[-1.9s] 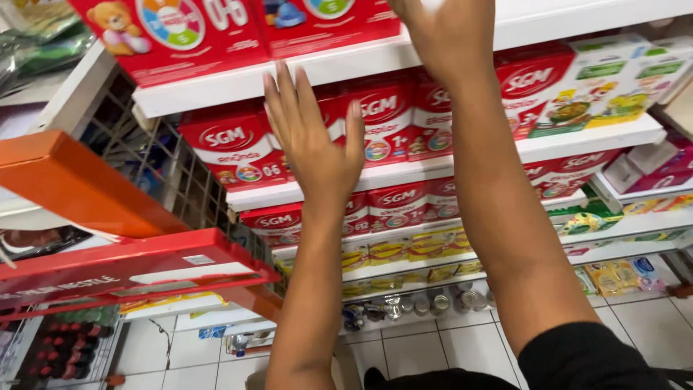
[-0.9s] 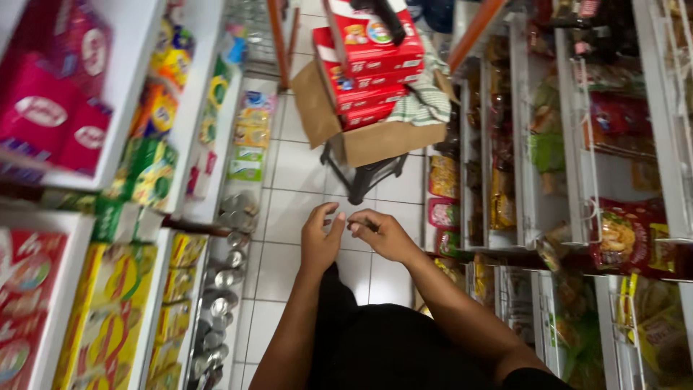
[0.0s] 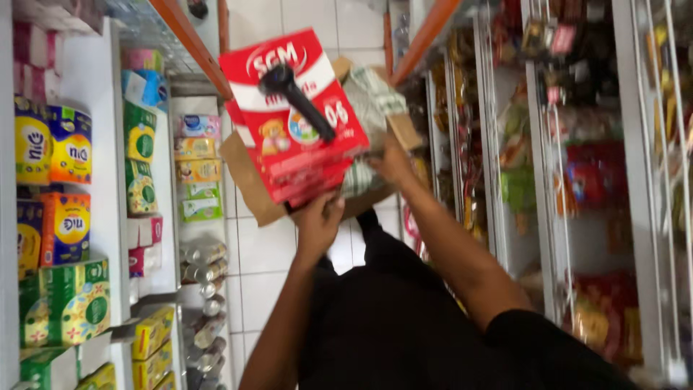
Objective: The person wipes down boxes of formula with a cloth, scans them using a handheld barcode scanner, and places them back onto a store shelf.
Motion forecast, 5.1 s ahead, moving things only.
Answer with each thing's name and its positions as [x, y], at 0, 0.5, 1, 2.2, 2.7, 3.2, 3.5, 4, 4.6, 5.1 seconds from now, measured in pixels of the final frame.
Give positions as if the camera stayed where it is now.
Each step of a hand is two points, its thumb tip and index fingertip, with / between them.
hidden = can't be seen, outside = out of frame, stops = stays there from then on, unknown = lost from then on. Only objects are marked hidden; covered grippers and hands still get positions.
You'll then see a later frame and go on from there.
red SGM Ananda 0-6 1kg formula box: [292, 103] [278, 74] [260, 95] [169, 135] [151, 157] [242, 158] [240, 220] [189, 338] [186, 361] [196, 354]
black handheld barcode scanner: [295, 97] [276, 57] [314, 31] [269, 27] [269, 27] [269, 27] [269, 27] hidden hidden hidden
white and green checked cloth: [371, 119] [371, 119] [371, 119] [364, 116] [414, 134] [306, 157] [235, 196] [167, 323] [154, 289] [158, 265]
left hand: [341, 206]/[337, 200] [251, 112]/[232, 120] [230, 129]/[228, 134] [176, 201]/[171, 193] [167, 215]/[158, 209] [235, 223]/[219, 219] [233, 296]/[214, 292] outside outside outside
right hand: [368, 162]/[374, 139] [298, 97]/[307, 62] [331, 66]/[329, 44] [344, 132]/[350, 111] [411, 97]/[412, 105] [271, 183]/[269, 166] [233, 299]/[210, 286] outside [151, 348]/[162, 349] [170, 347]/[142, 343]

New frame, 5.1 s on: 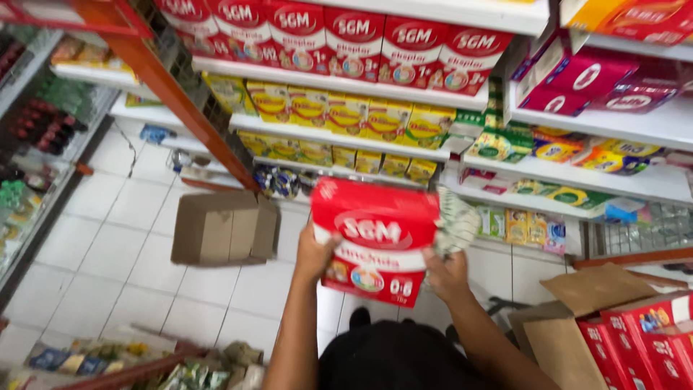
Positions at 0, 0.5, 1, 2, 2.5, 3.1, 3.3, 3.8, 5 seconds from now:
red SGM Ananda 0-6 1kg formula box: [374, 241] [387, 273] [391, 265] [341, 280] [372, 274] [351, 260] [341, 262] [311, 233] [377, 224]
white and green checked cloth: [455, 222] [398, 229] [387, 219] [364, 201] [408, 190] [383, 175] [399, 215] [377, 250] [416, 190]
left hand: [344, 231]/[337, 214] [373, 276]/[351, 245] [344, 249]/[348, 231] [335, 229]/[361, 221] [368, 214]/[383, 208] [348, 248]/[371, 241] [351, 241]/[376, 235] [340, 230]/[367, 223] [350, 224]/[343, 223]
right hand: [425, 249]/[429, 225] [414, 257]/[400, 246] [388, 251]/[375, 245] [355, 236]/[354, 236] [397, 235]/[380, 217] [364, 213]/[361, 203] [379, 251]/[372, 225] [378, 350]/[353, 304] [388, 225]/[389, 211]

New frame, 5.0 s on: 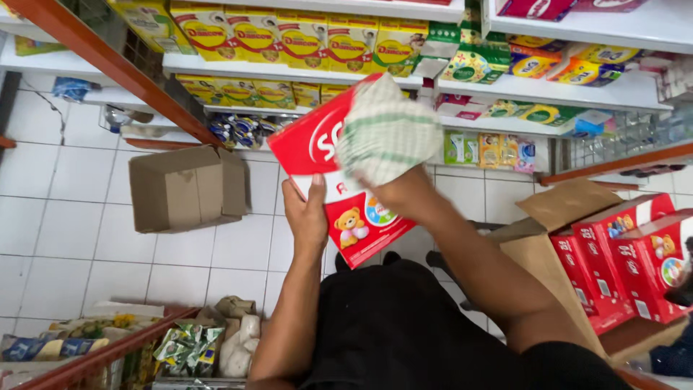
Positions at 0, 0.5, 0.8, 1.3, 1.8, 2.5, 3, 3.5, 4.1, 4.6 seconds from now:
red SGM Ananda 0-6 1kg formula box: [346, 173] [358, 173] [359, 173] [373, 198] [322, 155] [326, 185] [379, 182] [340, 165] [338, 151] [349, 204]
white and green checked cloth: [387, 132] [382, 147] [389, 163] [380, 155] [406, 187] [385, 209] [418, 150] [415, 152] [437, 148] [399, 158]
left hand: [316, 178]/[309, 176] [328, 175]/[318, 177] [334, 179]/[322, 178] [346, 185]/[330, 169] [282, 171]/[280, 171] [343, 195]/[362, 177] [330, 189]/[335, 178] [304, 182]/[324, 165] [305, 175]/[323, 163] [332, 222]/[307, 183]
right hand: [358, 177]/[358, 160] [355, 175]/[355, 174] [365, 185]/[360, 180] [343, 192]/[339, 175] [394, 187]/[394, 190] [361, 248]/[354, 227] [395, 194]/[396, 148] [422, 181]/[412, 149] [427, 187]/[411, 178] [396, 183]/[381, 157]

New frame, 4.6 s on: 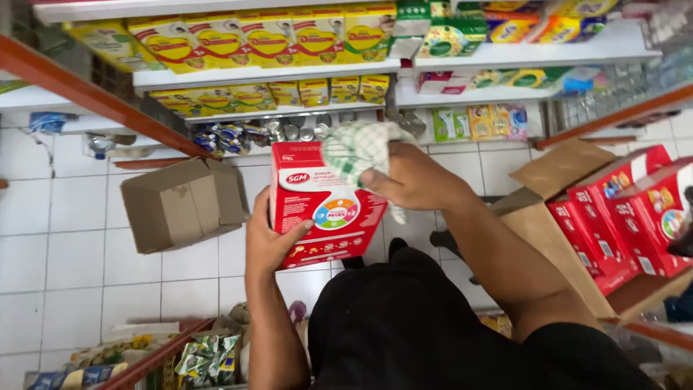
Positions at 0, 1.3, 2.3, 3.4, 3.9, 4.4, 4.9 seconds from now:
red SGM Ananda 0-6 1kg formula box: [327, 204] [455, 156] [493, 190] [359, 162] [342, 159] [366, 163] [410, 170]
black handheld barcode scanner: [684, 230] [684, 230] outside [422, 240] [392, 235] [419, 240] [477, 251]
white and green checked cloth: [363, 152] outside [626, 316] stops
left hand: [311, 224]/[282, 189] [434, 178]/[418, 149] [470, 205]/[479, 197] [324, 178]/[331, 173] [304, 172]/[316, 166] [330, 174]/[339, 170] [377, 183]/[383, 178]
right hand: [364, 176]/[347, 153] outside [655, 240]/[670, 243] [417, 260]/[421, 239] [390, 255]/[396, 235] [413, 260]/[422, 240] [472, 266]/[480, 250]

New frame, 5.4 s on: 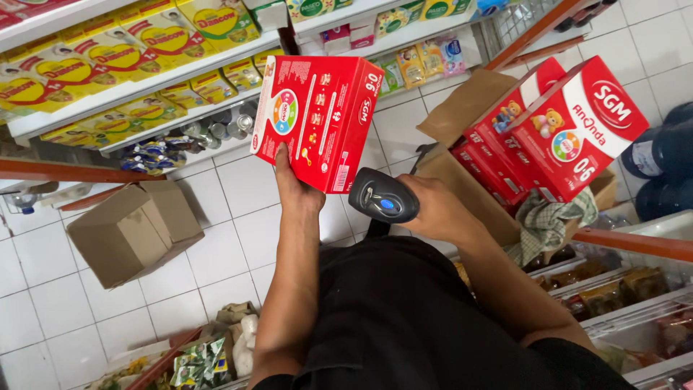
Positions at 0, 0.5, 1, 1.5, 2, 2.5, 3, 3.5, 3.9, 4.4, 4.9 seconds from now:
red SGM Ananda 0-6 1kg formula box: [316, 121] [331, 118] [320, 118] [305, 138] [328, 167] [364, 162] [358, 161] [299, 198] [237, 210] [142, 222] outside
black handheld barcode scanner: [384, 198] [412, 193] [403, 202] [498, 141] [569, 115] [571, 108] [561, 133] [561, 133] [561, 133] [561, 133] hidden
left hand: [280, 145]/[295, 135] [295, 141]/[310, 133] [285, 141]/[300, 130] [275, 158]/[292, 143] [299, 178]/[313, 170] [336, 168]/[345, 165] [336, 174]/[324, 162] [273, 208]/[262, 194] [203, 218]/[203, 205] [86, 227]/[94, 207] outside
right hand: [391, 213]/[395, 194] [414, 210]/[420, 188] [409, 215]/[412, 195] [487, 168]/[500, 139] [559, 139]/[569, 127] [559, 131]/[575, 116] [487, 169]/[487, 159] [330, 197]/[329, 184] [269, 213]/[279, 198] [182, 229]/[198, 204] outside

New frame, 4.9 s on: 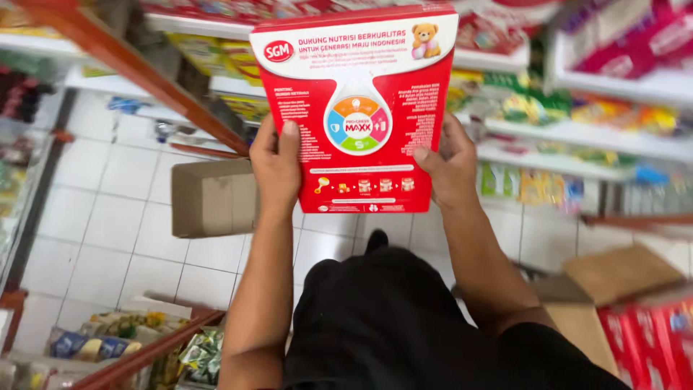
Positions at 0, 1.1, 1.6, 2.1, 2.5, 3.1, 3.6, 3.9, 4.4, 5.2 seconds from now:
red SGM Ananda 0-6 1kg formula box: [357, 112] outside outside outside outside outside outside outside outside hidden
left hand: [293, 123]/[295, 110] outside outside outside outside outside outside outside outside [448, 302]/[453, 294]
right hand: [415, 152]/[423, 114] outside outside unknown

